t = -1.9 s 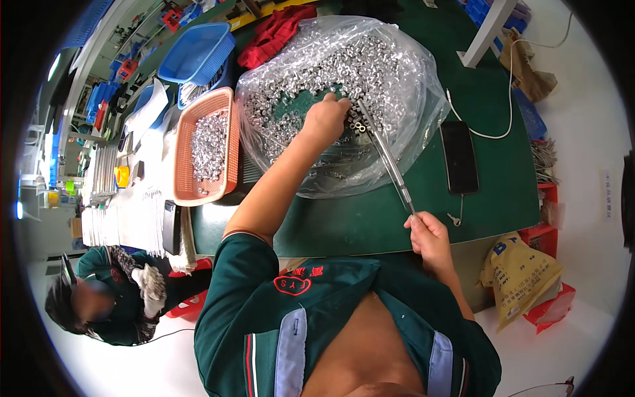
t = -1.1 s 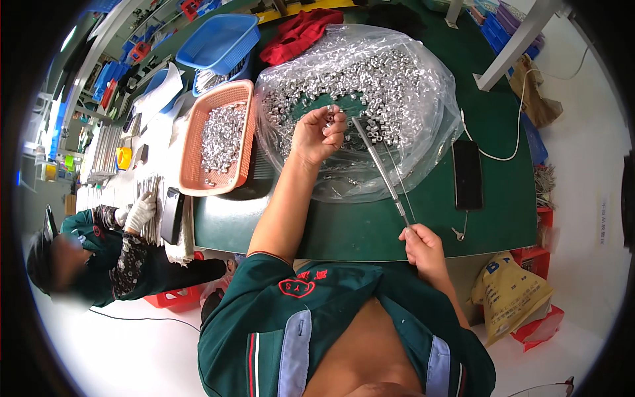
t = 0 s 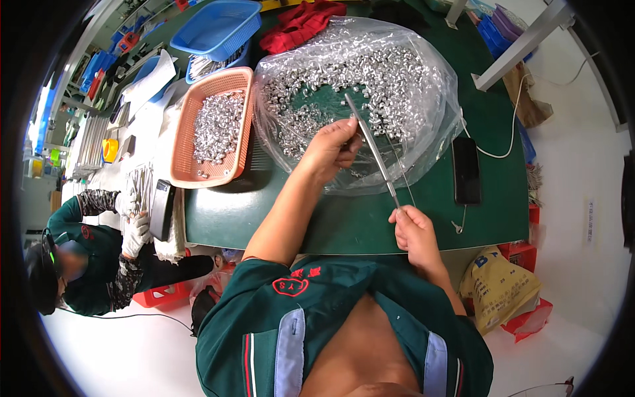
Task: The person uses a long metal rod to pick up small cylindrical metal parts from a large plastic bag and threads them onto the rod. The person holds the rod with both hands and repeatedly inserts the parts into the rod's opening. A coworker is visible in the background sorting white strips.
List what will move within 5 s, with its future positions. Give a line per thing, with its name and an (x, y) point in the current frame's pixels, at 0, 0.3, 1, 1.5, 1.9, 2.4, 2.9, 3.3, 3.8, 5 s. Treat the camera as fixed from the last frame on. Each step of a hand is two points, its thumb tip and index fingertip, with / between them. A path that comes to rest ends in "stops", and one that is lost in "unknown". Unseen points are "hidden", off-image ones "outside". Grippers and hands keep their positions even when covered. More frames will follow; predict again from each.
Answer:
long metal rod: (375, 158) (380, 167) (373, 180) (375, 181) (375, 186) (375, 185) (375, 190) (372, 179) (373, 182) (369, 193)
handful of small metal rings: (344, 145) (335, 130) (330, 131) (329, 133) (329, 138) (329, 140) (333, 150) (333, 144) (335, 148) (326, 140)
left hand: (349, 118)/(362, 130) (323, 112)/(345, 115) (328, 114)/(343, 107) (327, 113)/(342, 106) (327, 113)/(344, 108) (326, 114)/(345, 110) (336, 120)/(356, 119) (330, 116)/(351, 110) (335, 123)/(344, 127) (327, 114)/(344, 109)
right hand: (400, 212)/(394, 222) (405, 221)/(400, 231) (403, 230)/(399, 239) (404, 232)/(400, 240) (407, 233)/(402, 240) (407, 233)/(403, 241) (407, 233)/(404, 239) (402, 231)/(398, 240) (400, 232)/(396, 239) (404, 240)/(399, 247)

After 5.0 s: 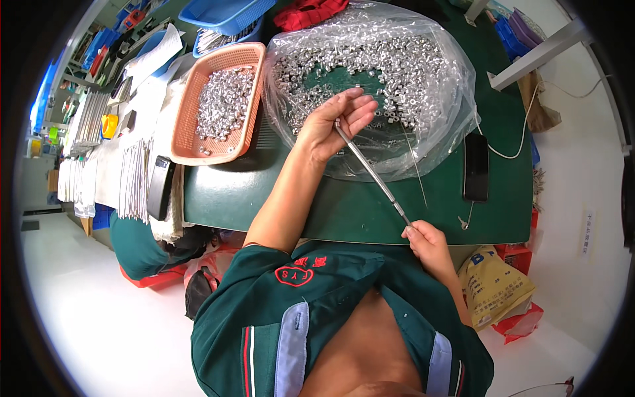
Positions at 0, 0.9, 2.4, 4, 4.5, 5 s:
long metal rod: (377, 180) (385, 179) (385, 189) (401, 161) (397, 171) (404, 159)
left hand: (341, 95)/(359, 92) (350, 104)/(364, 107) (357, 107)/(375, 116) (362, 90)/(371, 93) (358, 102)/(366, 110) (354, 107)/(353, 100)
right hand: (410, 231)/(405, 238) (419, 227)/(419, 230) (422, 231)/(422, 232) (424, 221)/(418, 227) (427, 224)/(423, 227) (424, 218)/(417, 224)

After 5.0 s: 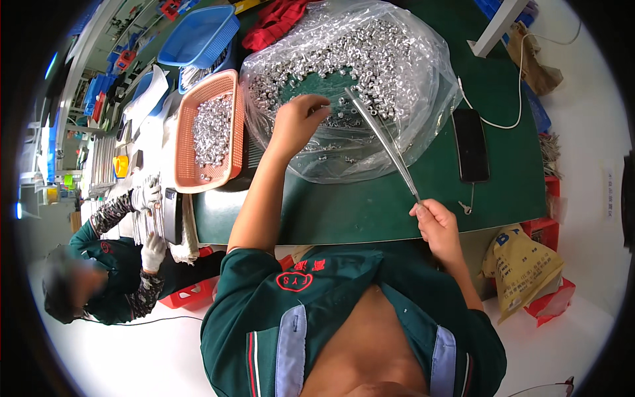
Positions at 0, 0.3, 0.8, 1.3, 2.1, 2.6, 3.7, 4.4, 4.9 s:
long metal rod: (388, 152) (394, 152) (380, 160) (380, 168) (398, 155) (387, 160) (392, 154) (375, 162) (376, 168)
left hand: (328, 111)/(326, 103) (340, 114)/(338, 107) (311, 103)/(316, 98) (329, 118)/(327, 111) (355, 113)/(353, 105) (318, 99)/(327, 93) (340, 102)/(337, 93) (311, 103)/(320, 100) (314, 111)/(318, 110)

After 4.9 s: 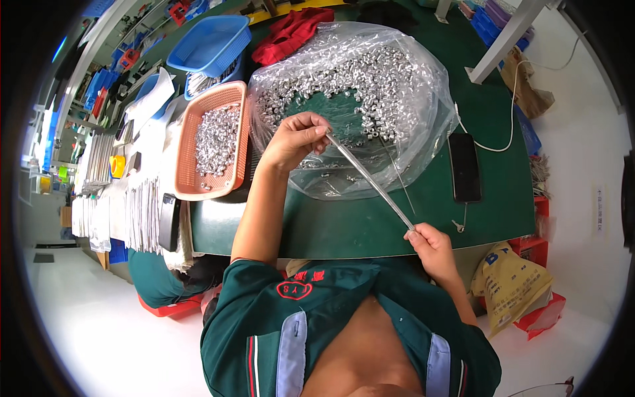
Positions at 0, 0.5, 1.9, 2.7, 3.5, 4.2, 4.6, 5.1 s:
long metal rod: (376, 187) (390, 173) (375, 187) (361, 184) (251, 174) (356, 167) (368, 165) (369, 167)
left hand: (322, 129)/(326, 128) (347, 124)/(347, 117) (316, 133)/(319, 131) (314, 140)/(316, 138) (233, 146)/(255, 155) (317, 97)/(317, 101) (335, 81)/(313, 75) (364, 90)/(350, 88)
right hand: (412, 233)/(410, 238) (415, 228)/(410, 236) (410, 232)/(408, 237) (392, 232)/(389, 241) (283, 219)/(286, 228) (386, 222)/(385, 231) (394, 223)/(392, 230) (394, 221)/(391, 229)

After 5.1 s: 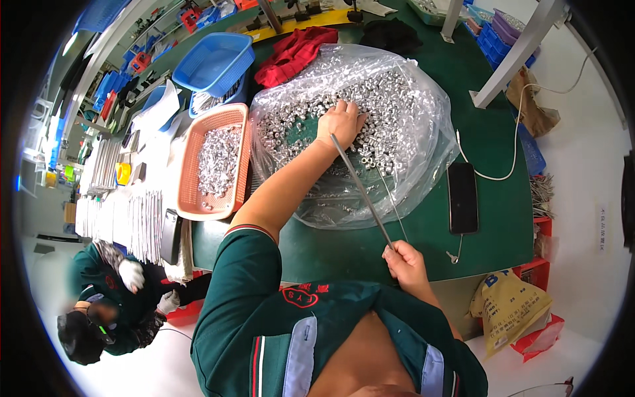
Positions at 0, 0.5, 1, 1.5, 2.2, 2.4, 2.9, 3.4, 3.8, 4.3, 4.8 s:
long metal rod: (365, 197) (370, 192) (368, 193) (353, 211) (351, 209) (347, 195) (348, 212) (344, 212) (340, 213) (338, 214) (348, 193)
handful of small metal rings: hidden (324, 109) (312, 145) (295, 176) (304, 178) (302, 177) (300, 180) (295, 179) (295, 177) (289, 178) (308, 181)
left hand: (365, 116)/(351, 113) (320, 90)/(327, 101) (306, 126)/(316, 133) (296, 156)/(306, 165) (298, 157)/(322, 164) (294, 155)/(315, 161) (290, 154)/(310, 159) (290, 155)/(306, 163) (286, 153)/(303, 162) (281, 155)/(300, 164) (302, 158)/(322, 165)
right hand: (388, 252)/(385, 258) (388, 249)/(387, 255) (390, 247)/(387, 257) (389, 256)/(386, 264) (380, 254)/(376, 267) (379, 246)/(374, 258) (381, 259)/(378, 269) (376, 261)/(372, 271) (373, 259)/(369, 272) (374, 260)/(372, 275) (377, 243)/(371, 254)

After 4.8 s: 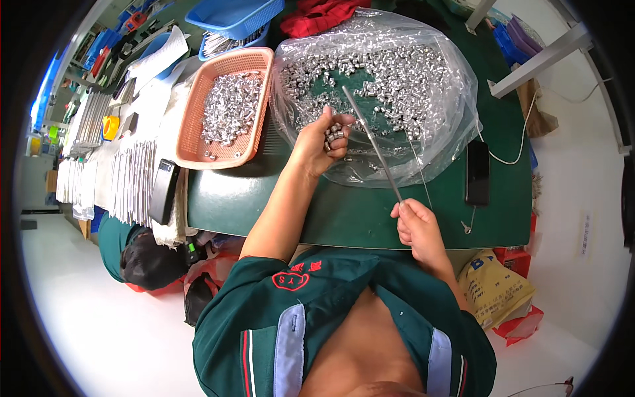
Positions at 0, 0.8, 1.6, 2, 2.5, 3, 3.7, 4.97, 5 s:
long metal rod: (378, 151) (376, 173) (374, 180) (385, 180) (379, 185) (377, 181) (377, 171) (373, 186) (373, 186)
handful of small metal rings: (333, 135) (319, 127) (323, 127) (324, 130) (324, 130) (325, 128) (332, 133) (325, 123) (324, 123)
left hand: (331, 109)/(351, 120) (312, 107)/(335, 109) (313, 107)/(332, 105) (318, 109)/(334, 108) (318, 107)/(336, 106) (316, 107)/(333, 104) (327, 109)/(341, 115) (312, 103)/(331, 112) (312, 103)/(330, 113)
right hand: (404, 205)/(396, 216) (408, 226)/(404, 237) (405, 229)/(400, 240) (421, 228)/(417, 235) (419, 230)/(417, 235) (415, 229)/(412, 238) (407, 222)/(403, 233) (412, 230)/(410, 236) (413, 229)/(411, 235)

